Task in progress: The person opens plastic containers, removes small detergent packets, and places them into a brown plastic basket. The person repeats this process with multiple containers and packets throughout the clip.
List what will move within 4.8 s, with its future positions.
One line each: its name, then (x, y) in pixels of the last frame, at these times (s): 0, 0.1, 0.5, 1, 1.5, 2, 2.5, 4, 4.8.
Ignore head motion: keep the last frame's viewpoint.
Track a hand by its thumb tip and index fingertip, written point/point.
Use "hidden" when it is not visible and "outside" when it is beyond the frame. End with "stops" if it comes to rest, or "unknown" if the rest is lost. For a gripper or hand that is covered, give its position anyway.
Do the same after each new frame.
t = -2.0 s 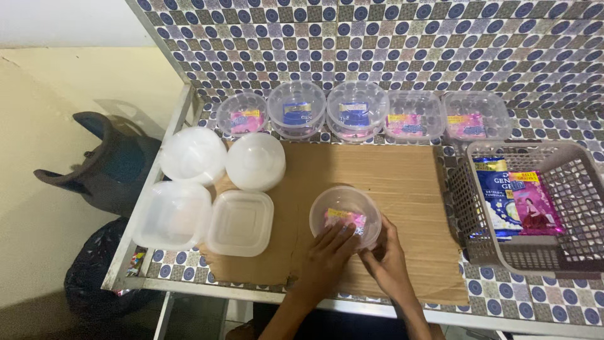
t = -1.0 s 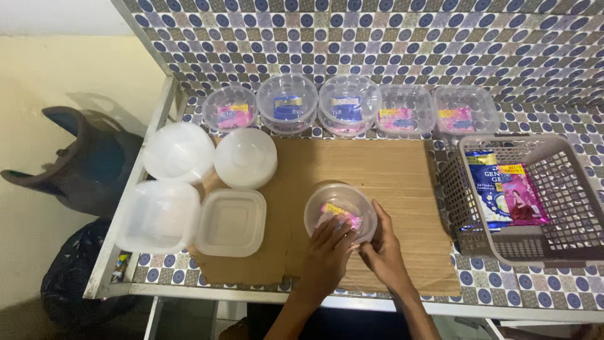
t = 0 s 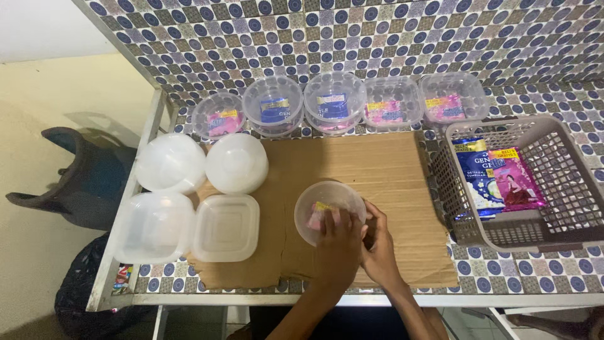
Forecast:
clear round plastic container: (330, 216) (330, 215) (325, 217) (330, 220) (349, 221) (350, 213) (351, 211) (340, 181) (340, 181)
clear round plastic lid: (330, 213) (329, 212) (325, 214) (319, 214) (291, 220) (293, 213) (286, 214) stops
pink detergent packet: (327, 216) (327, 216) (327, 216) (327, 216) (327, 216) (327, 216) (327, 216) (368, 187) (380, 194)
left hand: (364, 229)/(352, 212) (359, 232)/(351, 214) (341, 232)/(339, 222) (323, 227)/(327, 216) (286, 219)/(280, 203) (314, 230)/(310, 210) (339, 247)/(339, 235) (337, 189)/(338, 179) (346, 201)/(347, 189)
right hand: (358, 226)/(365, 204) (357, 227)/(361, 206) (357, 229)/(355, 212) (358, 233)/(354, 204) (382, 220)/(384, 205) (378, 223)/(390, 202) (373, 225)/(388, 200) (363, 176)/(366, 167) (373, 178)/(368, 175)

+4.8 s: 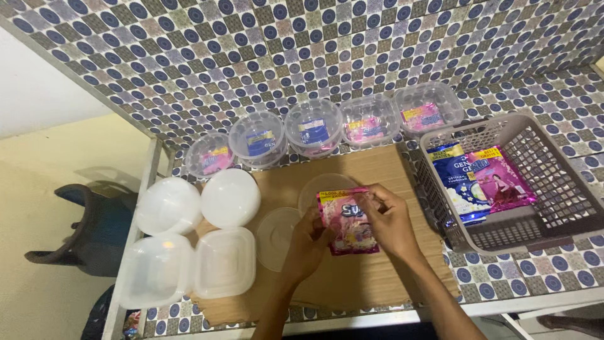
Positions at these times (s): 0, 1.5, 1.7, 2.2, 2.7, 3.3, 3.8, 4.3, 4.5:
pink detergent packet: (348, 222) (350, 221) (364, 214) (466, 162) (501, 153) (492, 161) (490, 159) stops
left hand: (334, 226)/(335, 213) (333, 225)/(337, 230) (345, 222)/(342, 233) (426, 193)/(426, 182) (490, 204)/(486, 188) (488, 207)/(486, 190) (487, 205)/(480, 194) (482, 205)/(479, 194) (472, 201)/(480, 190)
right hand: (357, 200)/(352, 198) (363, 240)/(371, 236) (381, 228)/(379, 209) (480, 187)/(477, 169) (514, 183)/(510, 162) (501, 201)/(472, 174) (489, 199)/(473, 175) (495, 195)/(482, 173) (497, 198)/(482, 171)

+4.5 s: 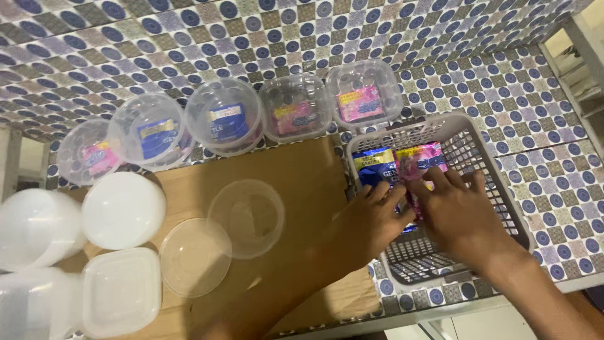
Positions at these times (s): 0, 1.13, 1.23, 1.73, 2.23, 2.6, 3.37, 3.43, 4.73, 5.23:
clear round plastic container: (245, 219) (258, 221) (258, 220) (231, 230) (113, 251) (22, 234) (49, 226) stops
clear round plastic lid: (195, 257) (195, 257) (195, 257) (195, 257) (195, 257) (195, 257) (195, 257) (195, 257) (232, 258) (223, 238)
pink detergent packet: (421, 168) (436, 189) stops
left hand: (396, 225)/(406, 212) (244, 281)/(251, 269) (243, 281)/(250, 267) (223, 294)/(222, 283) (92, 315)/(88, 300) (7, 299)/outside (23, 279)/(11, 268) (15, 283)/outside (208, 306)/(202, 287) (194, 289)/(182, 270)
right hand: (424, 215)/(413, 183) (281, 267)/(277, 254) (282, 263)/(279, 254) (258, 281)/(246, 273) (133, 287)/(113, 284) (41, 275)/(12, 272) (69, 264)/(44, 255) (70, 265)/(41, 256) (240, 255)/(252, 236) (245, 238)/(244, 219)

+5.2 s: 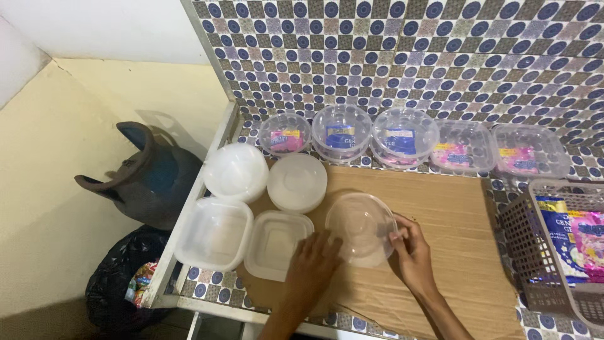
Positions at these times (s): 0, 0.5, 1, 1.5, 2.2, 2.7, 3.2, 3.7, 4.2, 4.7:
clear round plastic lid: (361, 229) (311, 185) (303, 181) (300, 179) stops
clear round plastic container: (342, 133) (342, 133) (342, 133) (342, 133) (349, 170) (386, 244) (391, 245) (391, 246) (391, 247) (395, 253)
clear round plastic lid: (342, 128) (342, 128) (342, 128) (342, 128) (350, 166) (386, 242) (392, 244) (392, 244) (392, 244) (395, 250)
left hand: (339, 261)/(337, 239) (321, 219)/(318, 197) (312, 213)/(310, 192) (328, 185)/(323, 170) (359, 202)/(362, 180) (402, 285)/(401, 267) (400, 285)/(405, 271) (404, 282)/(405, 269) (398, 274)/(400, 265) (409, 295)/(405, 277)
right hand: (390, 234)/(391, 217) (342, 196)/(342, 182) (329, 192)/(330, 173) (357, 152)/(349, 163) (370, 204)/(362, 206) (402, 280)/(400, 278) (415, 284)/(414, 282) (416, 280)/(414, 276) (412, 277)/(409, 274) (430, 275)/(435, 252)

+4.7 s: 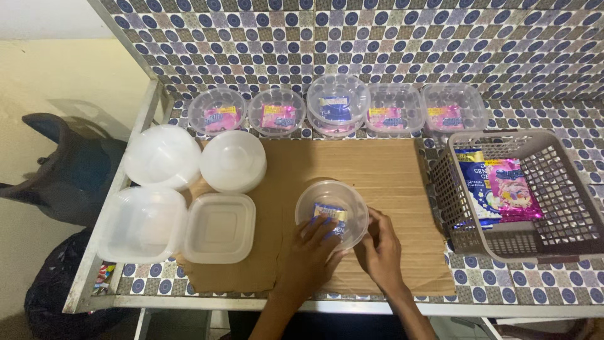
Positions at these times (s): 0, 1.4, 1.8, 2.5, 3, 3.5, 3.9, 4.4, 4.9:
left hand: (343, 253)/(339, 237) (351, 254)/(345, 232) (357, 248)/(351, 226) (337, 232)/(340, 220) (357, 250)/(343, 226) (340, 241)/(340, 223) (328, 227)/(333, 219) (339, 242)/(332, 226) (327, 247)/(330, 229)
right hand: (364, 231)/(367, 209) (364, 231)/(367, 209) (365, 229)/(367, 210) (368, 232)/(366, 211) (362, 234)/(363, 214) (362, 228)/(362, 213) (361, 228)/(359, 209) (354, 235)/(360, 196) (342, 245)/(360, 204)

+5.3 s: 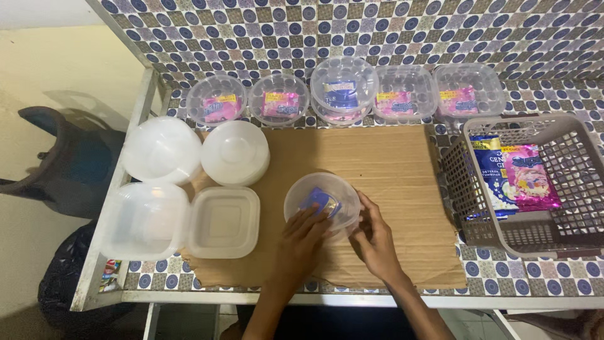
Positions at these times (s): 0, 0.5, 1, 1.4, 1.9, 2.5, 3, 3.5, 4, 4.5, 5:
clear round plastic container: (322, 209) (326, 211) (322, 211) (321, 211) (326, 212) (329, 215) (333, 216) (366, 212) (352, 209) (346, 204) (346, 203)
clear round plastic lid: (322, 205) (325, 203) (322, 210) (321, 209) (311, 197) (325, 208) (293, 190) (306, 189) (296, 189) stops
blue and gold detergent packet: (321, 204) (321, 204) (321, 204) (321, 204) (321, 204) (321, 204) (321, 204) (321, 204) (321, 204) (340, 187) (337, 205)
left hand: (325, 232)/(329, 219) (324, 228)/(325, 218) (339, 247)/(335, 220) (345, 244)/(334, 218) (305, 214)/(309, 200) (323, 238)/(327, 223) (274, 211)/(285, 208) (304, 215)/(289, 193) (323, 227)/(314, 201) (336, 240)/(327, 213) (337, 241)/(327, 211)
right hand: (354, 228)/(360, 193) (357, 224)/(357, 194) (349, 226)/(357, 195) (344, 235)/(353, 199) (349, 233)/(355, 200) (354, 221)/(352, 191) (369, 218)/(362, 197) (399, 207)/(402, 197) (382, 209)/(390, 199) (351, 219)/(344, 182) (352, 210)/(351, 200)

